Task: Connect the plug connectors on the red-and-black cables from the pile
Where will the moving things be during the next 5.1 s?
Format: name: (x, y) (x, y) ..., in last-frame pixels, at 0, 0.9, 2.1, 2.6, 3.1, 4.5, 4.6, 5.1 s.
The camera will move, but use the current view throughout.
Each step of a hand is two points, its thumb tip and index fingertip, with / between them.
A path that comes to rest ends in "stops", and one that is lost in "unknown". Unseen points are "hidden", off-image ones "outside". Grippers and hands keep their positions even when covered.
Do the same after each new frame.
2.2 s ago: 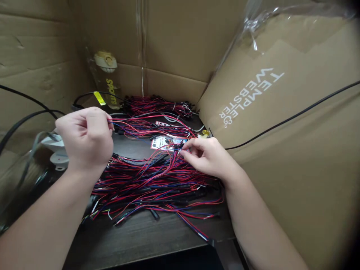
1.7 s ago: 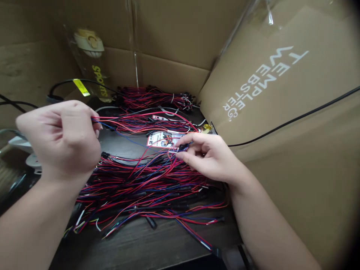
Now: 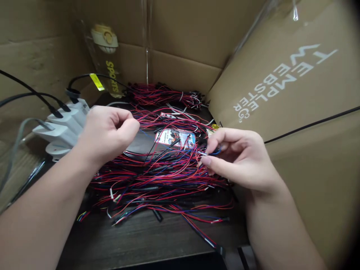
red-and-black cable harness with plug connectors: (163, 129) (140, 99) (111, 119) (142, 97) (176, 155) (112, 77) (133, 90) (155, 130)
right hand: (196, 159)/(206, 154) (199, 142)/(195, 138) (211, 159)/(209, 157) (194, 156)/(197, 163) (193, 167)/(195, 174) (203, 165)/(194, 157) (183, 154)/(181, 144) (183, 137)/(157, 149)

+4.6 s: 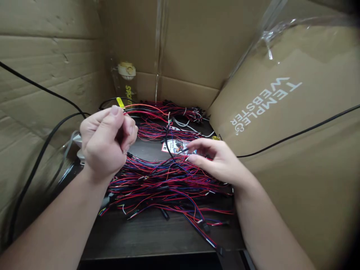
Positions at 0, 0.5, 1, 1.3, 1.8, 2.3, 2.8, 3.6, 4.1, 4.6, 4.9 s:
red-and-black cable harness with plug connectors: (155, 114) (167, 140) (162, 142) (155, 138) (154, 134) (161, 135) (159, 136) (172, 142) (168, 137) (181, 149) (113, 123)
left hand: (128, 104)/(130, 134) (162, 141)/(161, 143) (170, 143)/(167, 138) (160, 132)/(158, 134) (163, 127)/(159, 129) (173, 137)/(171, 137) (171, 131)/(165, 132) (182, 146)/(177, 147) (183, 143)/(179, 145) (187, 160)/(184, 162) (120, 93)/(126, 104)
right hand: (187, 158)/(185, 151) (186, 145)/(167, 155) (176, 161)/(162, 159) (183, 159)/(167, 162) (188, 167)/(185, 176) (189, 160)/(186, 152) (197, 159)/(198, 164) (172, 158)/(181, 145) (167, 161)/(184, 132) (166, 162)/(169, 149) (192, 144)/(198, 147)

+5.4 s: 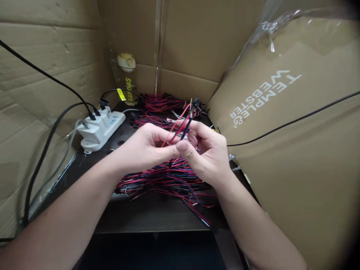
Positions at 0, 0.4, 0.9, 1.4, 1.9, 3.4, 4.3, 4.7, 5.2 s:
red-and-black cable harness with plug connectors: (179, 135) (212, 146) (197, 123) (196, 131) (193, 130) (160, 144) (180, 151) (172, 147) (173, 161)
left hand: (189, 151)/(181, 160) (189, 154)/(182, 161) (162, 131)/(160, 148) (166, 146)/(157, 153) (166, 146)/(160, 155) (132, 137)/(133, 142) (171, 148)/(171, 155) (158, 132)/(156, 141) unknown
right hand: (171, 146)/(173, 131) (268, 113)/(257, 126) (252, 115)/(243, 117) (240, 120)/(228, 123) (229, 124)/(215, 128) (192, 138)/(191, 140) (182, 147)/(182, 129) (187, 146)/(180, 146) (181, 155)/(176, 158)

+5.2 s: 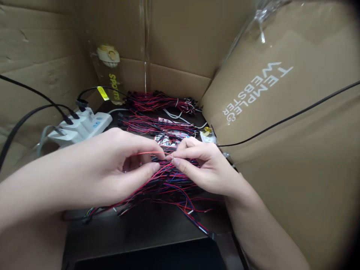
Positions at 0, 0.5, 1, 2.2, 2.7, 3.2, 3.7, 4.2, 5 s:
red-and-black cable harness with plug connectors: (163, 169) (169, 172) (166, 195) (163, 180) (172, 187) (170, 189) (170, 191) (169, 195) (167, 193)
right hand: (173, 161)/(167, 165) (177, 159)/(174, 173) (178, 161)/(176, 170) (183, 151)/(178, 151) (181, 156)/(184, 166) (179, 154)/(183, 166) (175, 156)/(183, 168) (170, 161)/(178, 173) (172, 161)/(175, 171)

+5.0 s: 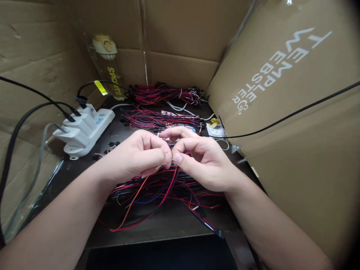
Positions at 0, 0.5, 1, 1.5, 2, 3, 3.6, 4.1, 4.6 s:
red-and-black cable harness with plug connectors: (166, 192) (164, 194) (159, 193) (156, 188) (160, 190) (156, 189) (158, 192) (162, 191) (163, 189)
left hand: (171, 164)/(166, 170) (170, 166)/(158, 176) (165, 167)/(154, 176) (170, 170)/(162, 177) (164, 158)/(162, 169) (161, 159)/(162, 171) (161, 164)/(158, 173) (168, 164)/(163, 175) (169, 165)/(161, 171)
right hand: (170, 158)/(175, 167) (169, 158)/(177, 171) (167, 161)/(170, 170) (172, 157)/(174, 163) (172, 158)/(172, 164) (171, 156)/(172, 161) (170, 158)/(172, 165) stops

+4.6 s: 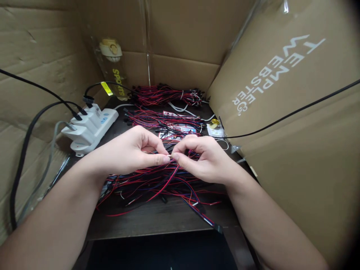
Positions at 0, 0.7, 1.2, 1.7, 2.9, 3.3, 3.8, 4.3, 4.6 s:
red-and-black cable harness with plug connectors: (165, 184) (162, 178) (166, 176) (167, 176) (170, 116) (170, 108) (165, 120) (163, 122) (163, 121)
left hand: (170, 161)/(163, 167) (171, 153)/(169, 152) (166, 145)/(159, 155) (167, 142)/(160, 153) (143, 148)/(149, 147) (126, 113)/(128, 111) (131, 120)/(131, 118) (131, 121)/(124, 116) (129, 125)/(124, 116)
right hand: (174, 155)/(175, 162) (175, 147)/(175, 155) (176, 145)/(170, 150) (169, 148)/(169, 154) (226, 99)/(223, 106) (218, 105)/(219, 114) (202, 120)/(205, 130) (201, 124)/(204, 130) (194, 130)/(198, 128)

